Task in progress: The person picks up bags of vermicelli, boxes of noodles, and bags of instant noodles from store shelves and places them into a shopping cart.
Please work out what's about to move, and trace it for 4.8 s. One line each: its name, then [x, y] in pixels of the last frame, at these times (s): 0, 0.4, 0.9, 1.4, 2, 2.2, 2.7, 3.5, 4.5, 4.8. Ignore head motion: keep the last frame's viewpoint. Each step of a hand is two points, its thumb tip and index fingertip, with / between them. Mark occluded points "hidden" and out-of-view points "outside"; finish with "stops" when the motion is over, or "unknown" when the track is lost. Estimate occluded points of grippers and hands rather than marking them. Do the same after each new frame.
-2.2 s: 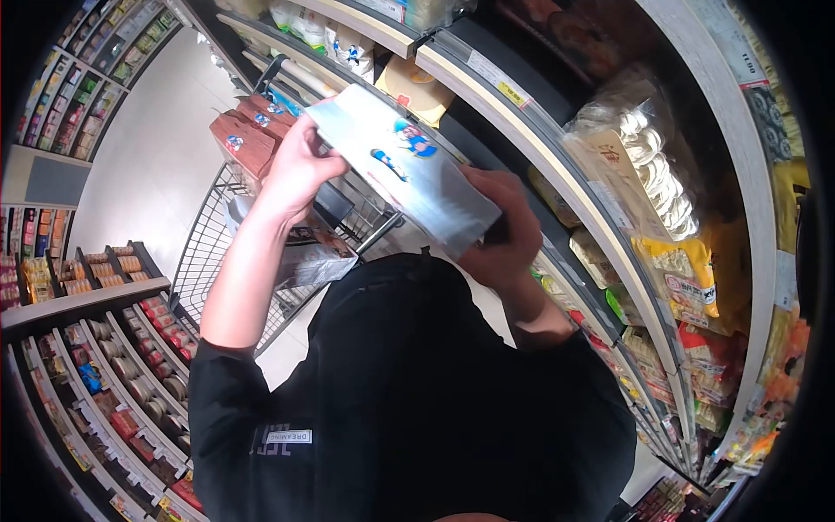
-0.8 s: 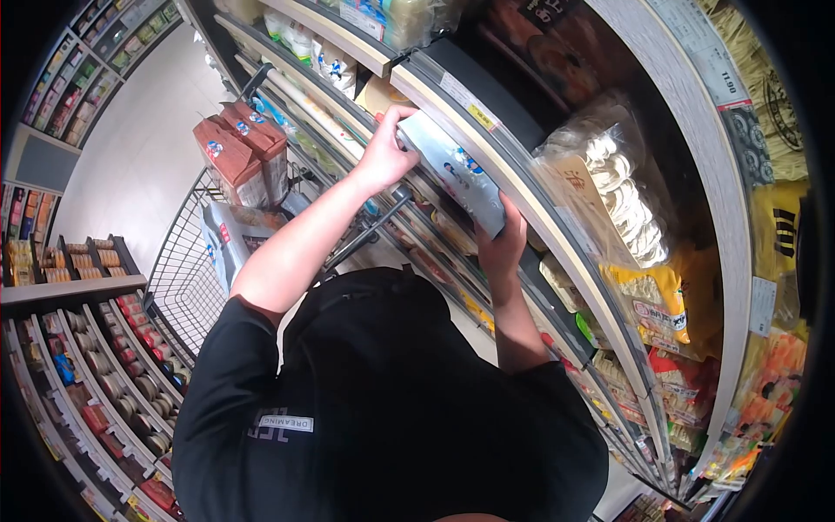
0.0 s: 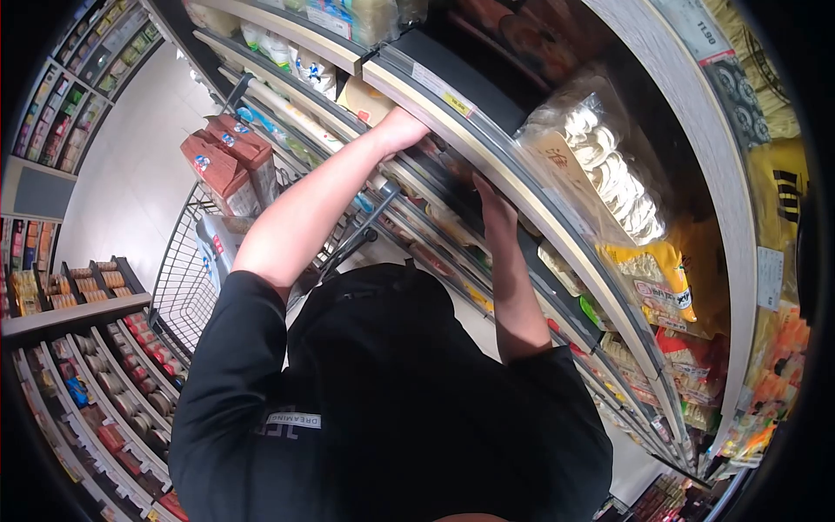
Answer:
silver-white noodle bag: [223, 244] [223, 244] [223, 244] [223, 244] [223, 244] [223, 244] [222, 257] [320, 241] [455, 165] [461, 175]
left hand: [450, 116]/[451, 110] [468, 92]/[467, 89] [478, 92]/[476, 84] [488, 101]/[485, 89] [261, 147]/[264, 123] [170, 241]/[174, 219] [221, 249]/[209, 230] [292, 226]/[256, 181] [419, 157]/[403, 118] [434, 141]/[423, 100]
right hand: [479, 174]/[488, 158] [492, 153]/[500, 142] [467, 160]/[479, 152] [490, 145]/[499, 140] [336, 255]/[330, 240] [300, 301]/[281, 258] [270, 302]/[251, 258] [368, 295]/[383, 238] [478, 212]/[493, 195] [488, 190]/[499, 181]

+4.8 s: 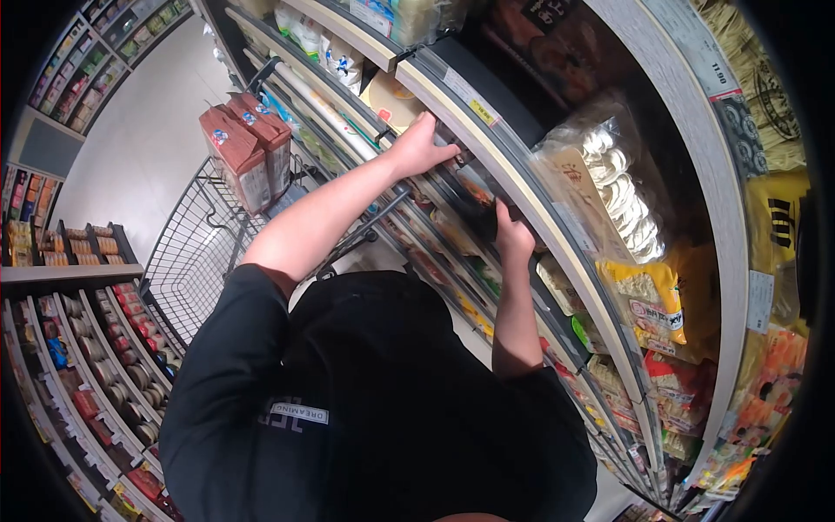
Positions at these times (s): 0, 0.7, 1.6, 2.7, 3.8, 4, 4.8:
silver-white noodle bag: [474, 183] [460, 165] stops
red-brown yam noodle package: [235, 157] [235, 157] [235, 157] [221, 152] [485, 52] [489, 66] [520, 42]
left hand: [453, 147]/[447, 106] [470, 112]/[469, 98] [270, 140]/[280, 132] [200, 153]/[191, 126] [418, 71]/outside [429, 82]/outside [475, 13]/outside
right hand: [498, 200]/[509, 193] [519, 192]/[523, 175] [369, 224]/[372, 213] [234, 204]/[270, 167] [524, 164]/[632, 115] [538, 168]/[647, 130] [561, 106]/[618, 120]

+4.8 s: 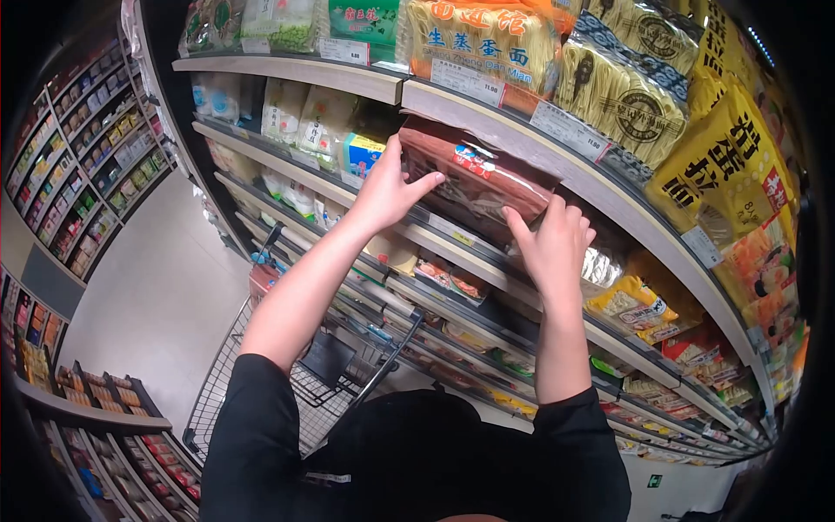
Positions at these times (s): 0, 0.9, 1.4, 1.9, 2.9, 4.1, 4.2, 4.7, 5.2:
red-brown yam noodle package: [472, 183] [487, 174] [479, 175] [468, 164] [468, 164] [468, 164] hidden hidden hidden
red-brown yam noodle package: [264, 282] [264, 282] [264, 282] [264, 282] [313, 283] [452, 200] [452, 191] [469, 181] [472, 186]
left hand: [441, 177]/[411, 134] [457, 149]/[455, 130] [434, 157]/[416, 129] [234, 273]/[229, 274] [283, 309]/[264, 276] [423, 229]/[377, 177] [424, 217]/[373, 164] [443, 189]/[397, 139] [467, 163]/[428, 128]
right hand: [511, 218]/[548, 207] [550, 160]/[565, 138] [528, 196]/[553, 188] [321, 333]/[328, 313] [343, 338]/[337, 303] [505, 254]/[531, 204] [505, 246]/[533, 196] [504, 230]/[545, 195] [525, 183]/[546, 210]

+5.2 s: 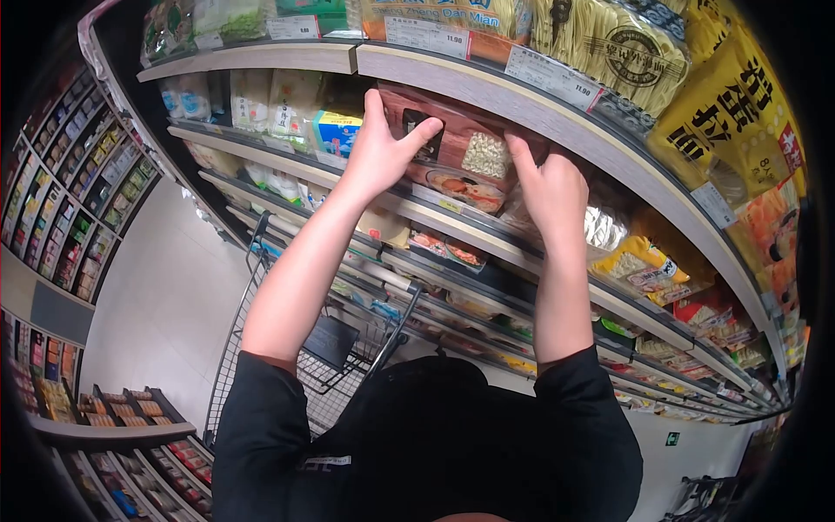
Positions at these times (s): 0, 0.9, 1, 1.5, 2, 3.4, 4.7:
yellow noodle bag with handle: [633, 262] [633, 262] [633, 262] [633, 262] [633, 262] [664, 274] [579, 388]
wire shopping cart: [311, 355] [311, 355] [292, 354] [303, 369] [341, 379] [387, 404] [387, 404]
left hand: [440, 125]/[394, 93] [273, 266]/[258, 251] [262, 322]/[238, 311] [275, 368]/[265, 350] [307, 387]/[305, 373] [647, 227]/[632, 238] [533, 391]/[514, 359]
right hand: [508, 141]/[537, 168] [433, 279]/[438, 256] [401, 303]/[404, 278] [413, 300]/[409, 275] [450, 341]/[450, 314] [690, 270]/[679, 267] [605, 322]/[604, 312]

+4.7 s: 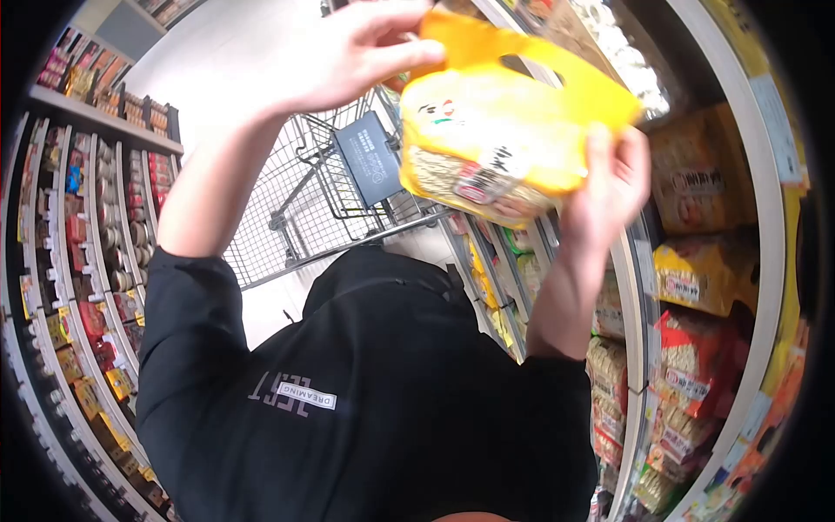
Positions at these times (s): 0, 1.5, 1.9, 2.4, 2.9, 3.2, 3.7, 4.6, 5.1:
yellow noodle bag with handle: [502, 124] [372, 94] [369, 93] [351, 110] [329, 110] stops
yellow noodle bag with handle: [702, 274] [702, 274] [702, 274] [702, 274] [702, 274] [702, 274] [703, 295] [697, 320] [495, 156]
left hand: [437, 58]/[450, 44] [353, 52]/[356, 56] [355, 54]/[357, 56] [347, 70]/[346, 63] [414, 54]/[418, 52] [648, 240]/[668, 247] [674, 297]/[674, 255] [652, 344]/[690, 293] [427, 155]/[426, 130]
right hand: [592, 128]/[598, 119] [385, 99]/[387, 98] [376, 95]/[377, 95] [365, 105]/[367, 110] [624, 229]/[636, 228] [703, 269]/[717, 322] [724, 279]/[731, 304] [695, 380]/[700, 372] [453, 226]/[488, 191]

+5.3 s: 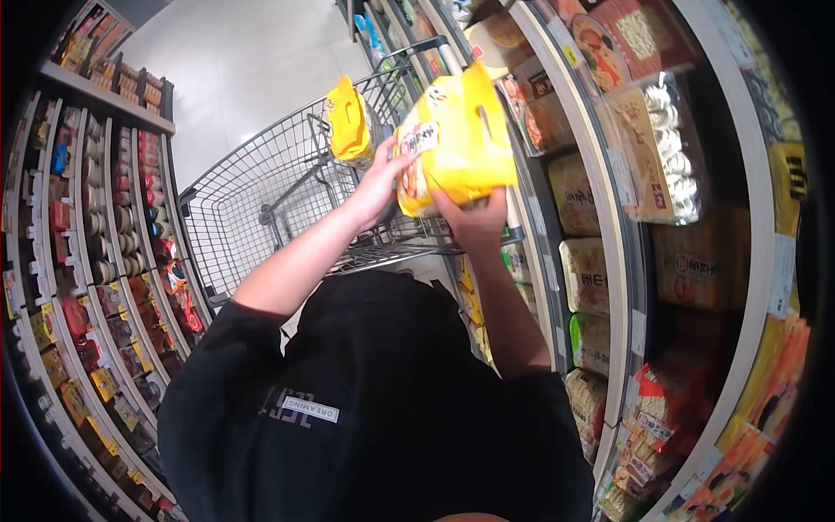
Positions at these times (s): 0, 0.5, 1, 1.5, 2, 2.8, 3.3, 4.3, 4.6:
yellow noodle bag with handle: [453, 144] [390, 81] [380, 77] [373, 87] [375, 97] [381, 115] [383, 120] [391, 125] [390, 126]
left hand: [409, 152]/[402, 138] [370, 103]/[363, 103] [364, 111]/[368, 115] [368, 126]/[362, 121] [384, 139]/[364, 126] [394, 165]/[365, 137] [398, 176]/[370, 146] [397, 178]/[379, 150] [398, 182]/[377, 152]
right hand: [437, 193]/[466, 163] [383, 101]/[408, 80] [375, 114]/[398, 79] [375, 129]/[401, 89] [376, 142]/[413, 98] [385, 161]/[414, 119] [390, 170]/[420, 132] [411, 172]/[408, 159] [413, 171]/[410, 161]

